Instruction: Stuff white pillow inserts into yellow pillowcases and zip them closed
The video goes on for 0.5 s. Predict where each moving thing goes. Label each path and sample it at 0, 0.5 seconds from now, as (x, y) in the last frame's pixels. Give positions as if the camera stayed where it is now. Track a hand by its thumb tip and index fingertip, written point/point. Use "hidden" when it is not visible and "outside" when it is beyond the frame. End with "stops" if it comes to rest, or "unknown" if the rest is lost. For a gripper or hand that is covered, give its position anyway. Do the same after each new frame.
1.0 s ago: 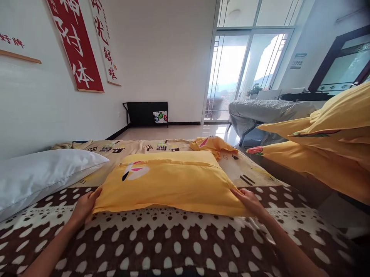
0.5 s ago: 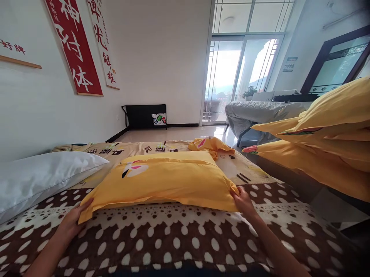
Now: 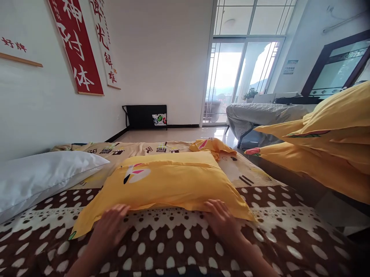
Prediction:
right hand: (208, 211)/(203, 205) (179, 209)/(181, 213)

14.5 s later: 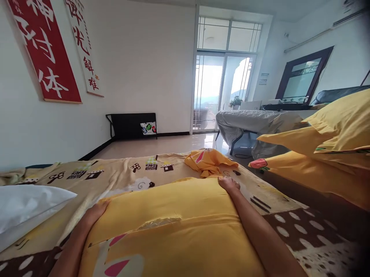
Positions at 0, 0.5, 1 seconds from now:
stuffed yellow pillow with cartoon print: (168, 229) (170, 234) (178, 244)

